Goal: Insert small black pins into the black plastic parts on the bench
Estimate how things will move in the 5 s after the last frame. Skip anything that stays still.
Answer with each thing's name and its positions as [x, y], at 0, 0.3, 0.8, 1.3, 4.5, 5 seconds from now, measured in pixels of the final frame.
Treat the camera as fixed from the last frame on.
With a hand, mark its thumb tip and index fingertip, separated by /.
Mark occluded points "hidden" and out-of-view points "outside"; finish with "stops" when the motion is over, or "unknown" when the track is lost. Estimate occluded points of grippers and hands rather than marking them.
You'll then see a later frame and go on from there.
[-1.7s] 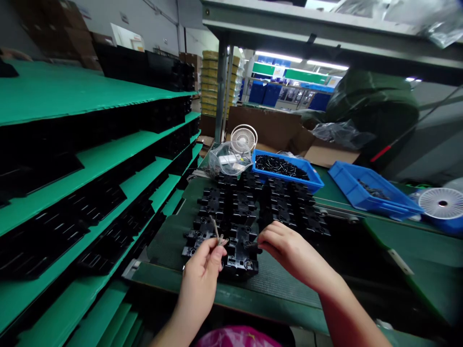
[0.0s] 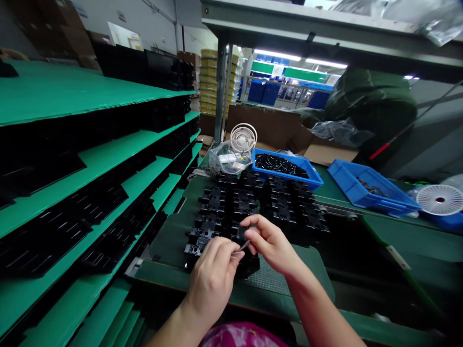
black plastic housing: [221, 239] [221, 239] [221, 239] [221, 239] [391, 246] [389, 244]
bunch of thin metal springs: [239, 249] [220, 236] [223, 245] [224, 244] hidden hidden
left hand: [236, 255]/[241, 252] [217, 234]/[221, 247] [221, 242]/[224, 256] [222, 243]/[223, 254] unknown
right hand: [246, 231]/[242, 226] [250, 239]/[248, 228] [268, 227]/[259, 226] [254, 227]/[245, 220] [417, 257]/[414, 247] [427, 258]/[416, 243]

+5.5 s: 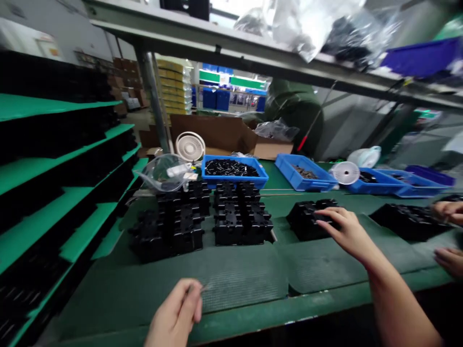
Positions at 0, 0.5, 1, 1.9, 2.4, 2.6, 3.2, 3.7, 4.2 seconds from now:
bunch of thin metal springs: [202, 288] [216, 263] [214, 246] [225, 246] [228, 246] [221, 238] [224, 243] [226, 245] [223, 243]
left hand: [203, 284]/[203, 305] [219, 267]/[220, 266] [214, 242]/[218, 253] [225, 247]/[228, 245] [232, 247]/[233, 250] [227, 239]/[233, 244] [225, 247]/[228, 245] [229, 251]/[228, 248] [228, 248]/[230, 251]
right hand: [318, 225]/[314, 217] [226, 255]/[230, 270] [231, 254]/[223, 253] [259, 224]/[259, 222] [243, 244]/[244, 249] [262, 220]/[261, 222] [250, 216]/[248, 216] [227, 241]/[233, 249] [231, 246]/[233, 251]

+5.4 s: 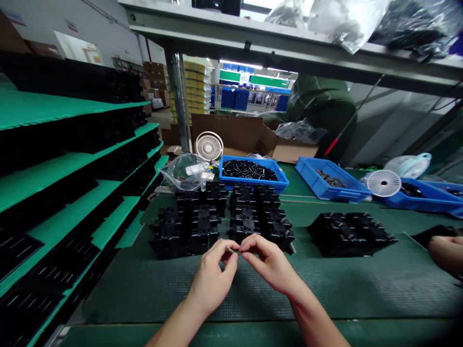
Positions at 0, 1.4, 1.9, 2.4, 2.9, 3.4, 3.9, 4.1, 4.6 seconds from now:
bunch of thin metal springs: [231, 251] [222, 252] [212, 258] [200, 265] [197, 258] [209, 251] [222, 245] [226, 242] [226, 233]
left hand: [236, 254]/[240, 251] [228, 257]/[229, 252] [215, 262]/[223, 256] [193, 256]/[206, 251] [197, 263]/[207, 256] [211, 257]/[219, 253] [223, 250]/[231, 239] [223, 248]/[230, 238] [225, 239]/[227, 233]
right hand: [245, 253]/[244, 253] [275, 209]/[273, 207] [218, 252]/[228, 261] [222, 250]/[223, 263] [274, 195]/[273, 195] [276, 199]/[275, 197] [226, 246]/[230, 249] [230, 245]/[232, 250] [261, 222]/[259, 224]

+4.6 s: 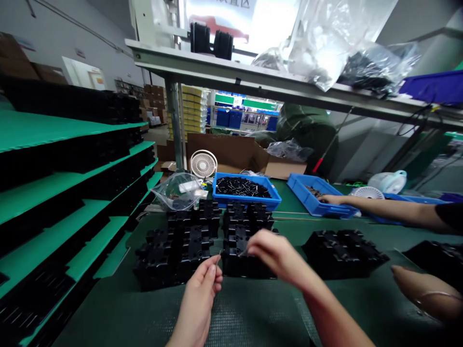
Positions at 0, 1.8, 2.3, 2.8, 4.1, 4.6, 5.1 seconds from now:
black plastic housing: hidden hidden hidden hidden hidden outside [241, 331]

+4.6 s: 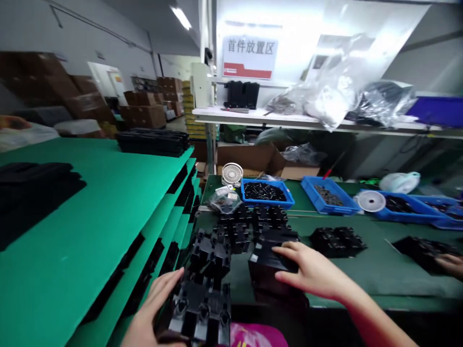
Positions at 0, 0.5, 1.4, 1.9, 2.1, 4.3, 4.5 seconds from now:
black plastic housing: [203, 287] [229, 271] [232, 252] [234, 254] [234, 255] [244, 272] [244, 272]
left hand: outside/[179, 276] [218, 282]/[226, 257] [219, 254]/[212, 244] [218, 257]/[213, 245] [216, 259]/[211, 247] unknown

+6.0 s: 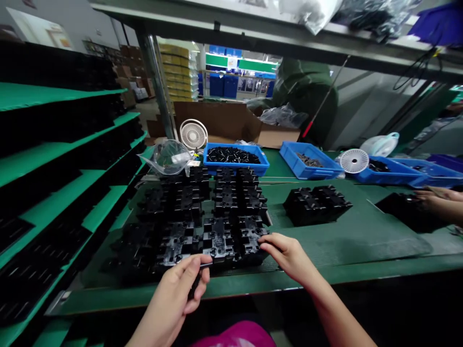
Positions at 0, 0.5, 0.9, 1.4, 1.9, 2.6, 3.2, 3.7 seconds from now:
handful of small black pins: [198, 277] [206, 280] [213, 283] [221, 286] [215, 301] [226, 305] [217, 310] [195, 313]
left hand: [202, 256]/[209, 259] [219, 244]/[219, 259] [220, 250]/[222, 249] [227, 274]/[230, 261] [228, 276]/[232, 263] [232, 275]/[236, 271] [225, 279]/[230, 263] [207, 285]/[210, 274]
right hand: [263, 246]/[257, 244] [285, 234]/[276, 228] [262, 227]/[260, 225] [248, 268]/[237, 257] [234, 302]/[219, 294] [259, 216]/[259, 214] [228, 283]/[214, 278] [216, 226]/[213, 225]

